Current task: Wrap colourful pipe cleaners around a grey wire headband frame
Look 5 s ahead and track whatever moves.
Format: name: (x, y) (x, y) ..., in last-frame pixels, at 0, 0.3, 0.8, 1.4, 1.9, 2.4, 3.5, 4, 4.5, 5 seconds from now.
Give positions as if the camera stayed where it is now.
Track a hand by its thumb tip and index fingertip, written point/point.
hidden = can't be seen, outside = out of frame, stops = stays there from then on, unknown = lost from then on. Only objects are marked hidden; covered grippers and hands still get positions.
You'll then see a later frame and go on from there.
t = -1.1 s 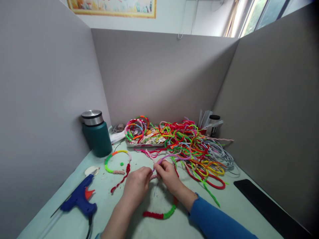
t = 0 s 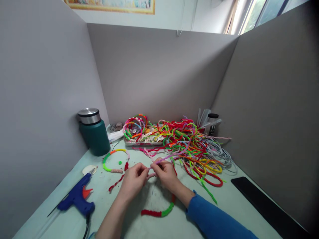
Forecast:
wire headband wrapped in red, green, orange and pink pipe cleaners: (167, 212) (167, 212) (167, 212) (167, 212) (164, 213) (155, 212) (156, 215) (154, 218) (153, 211) (154, 200)
purple pipe cleaner: (168, 157) (168, 154) (168, 156) (167, 156) (168, 156) (160, 143) (152, 145) (148, 148) (146, 150) (146, 154)
left hand: (151, 168)/(147, 175) (151, 167)/(150, 172) (152, 167)/(149, 174) (149, 166)/(148, 173) (144, 178)/(143, 182) (145, 169)/(146, 173) (151, 169)/(150, 177) (152, 172)/(150, 177) (152, 169)/(152, 174) (150, 168)/(152, 163)

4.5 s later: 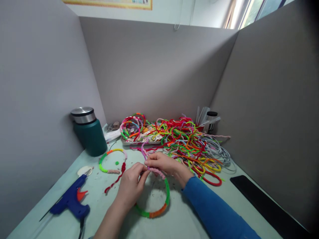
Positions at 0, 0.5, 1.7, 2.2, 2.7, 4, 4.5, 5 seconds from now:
wire headband wrapped in red, green, orange and pink pipe cleaners: (149, 215) (150, 204) (147, 201) (146, 199) (143, 198) (149, 203) stops
purple pipe cleaner: (143, 150) (142, 154) (137, 167) (137, 170) (134, 172) (140, 156) (142, 158) (140, 159)
left hand: (148, 170)/(149, 175) (146, 169)/(149, 164) (138, 162)/(136, 166) (137, 160)/(135, 165) (136, 160)/(135, 165) (143, 164)/(143, 172) (141, 163)/(139, 173) (141, 164)/(139, 172)
right hand: (145, 164)/(151, 169) (145, 165)/(150, 171) (137, 175)/(137, 176) (139, 177)/(140, 175) (135, 181)/(140, 180) (144, 155)/(138, 153) (145, 161)/(145, 163) (146, 163)/(146, 163)

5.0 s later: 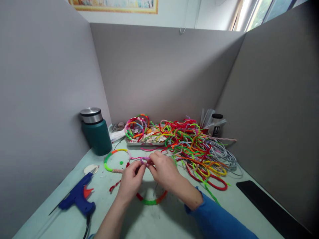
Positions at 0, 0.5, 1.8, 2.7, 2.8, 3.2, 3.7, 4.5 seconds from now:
wire headband wrapped in red, green, orange and pink pipe cleaners: (154, 202) (152, 204) (154, 204) (153, 196) (153, 196) (151, 197) (152, 197) (143, 190)
purple pipe cleaner: (145, 159) (147, 154) hidden (142, 166) (142, 167) (140, 166) (143, 160) (134, 170)
left hand: (145, 164)/(143, 172) (148, 166)/(147, 171) (145, 163)/(144, 165) (142, 159)/(140, 167) (141, 160)/(139, 167) (140, 160)/(139, 164) (141, 162)/(143, 162) (136, 160)/(137, 159)
right hand: (150, 164)/(151, 164) (152, 155)/(149, 160) unknown

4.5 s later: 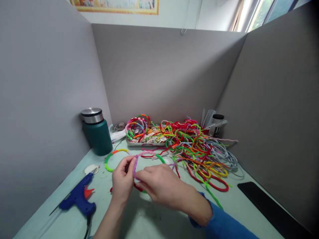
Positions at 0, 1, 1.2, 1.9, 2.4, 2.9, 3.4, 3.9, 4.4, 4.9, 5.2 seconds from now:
wire headband wrapped in red, green, orange and pink pipe cleaners: (144, 191) (151, 199) (152, 205) (149, 215) (152, 203) (153, 204) (151, 202) (152, 201) (151, 208) (154, 211) (154, 211)
purple pipe cleaner: (135, 170) (161, 177) (147, 152) (147, 169) (152, 167) (151, 168) (150, 168) (150, 169) (151, 170) (157, 174) (142, 150)
left hand: (137, 160)/(138, 159) (141, 161)/(142, 166) (143, 163)/(143, 171) (141, 163)/(143, 160) (144, 163)/(147, 161) (146, 163)/(144, 161) (146, 162)/(144, 160) (146, 164)/(146, 162) (146, 168)/(147, 166) (146, 165)/(146, 170) (145, 162)/(143, 172)
right hand: (139, 185)/(143, 186) (150, 159)/(143, 161) (153, 154)/(152, 160) (155, 171)/(156, 175) (158, 152)/(155, 153) (149, 161)/(148, 163) (149, 162)/(148, 163) (148, 163)/(146, 164) (148, 164)/(147, 165) (150, 165)/(149, 167) (148, 167)/(149, 169)

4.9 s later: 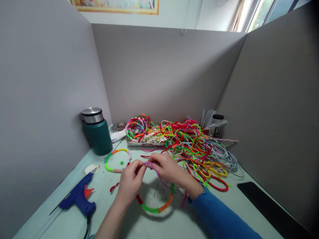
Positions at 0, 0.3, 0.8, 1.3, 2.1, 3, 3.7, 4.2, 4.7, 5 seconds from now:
wire headband wrapped in red, green, orange and pink pipe cleaners: (154, 210) (154, 211) (153, 209) (153, 205) (151, 208) (152, 198) (155, 207) (158, 209) stops
purple pipe cleaner: (157, 173) (142, 149) (141, 155) (145, 151) (146, 166) (144, 166) (146, 166) (142, 167) (147, 168) (145, 170)
left hand: (146, 165)/(146, 170) (145, 162)/(143, 172) (144, 162)/(141, 160) (138, 165)/(142, 158) (147, 162)/(144, 157) (144, 168)/(144, 161) (145, 165)/(147, 167) (148, 166)/(146, 168) (148, 166)/(148, 168) (149, 168)/(149, 169)

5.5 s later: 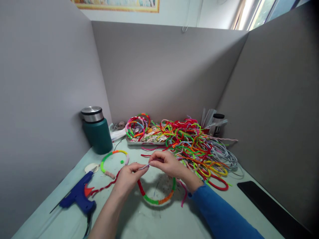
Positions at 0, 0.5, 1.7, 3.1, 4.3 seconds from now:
wire headband wrapped in red, green, orange and pink pipe cleaners: (155, 202) (150, 199) (149, 196) (152, 205) (150, 200)
left hand: (149, 167)/(150, 169) (142, 164)/(143, 167) (147, 167)/(148, 169) (141, 164)/(143, 168) (148, 168)/(149, 170)

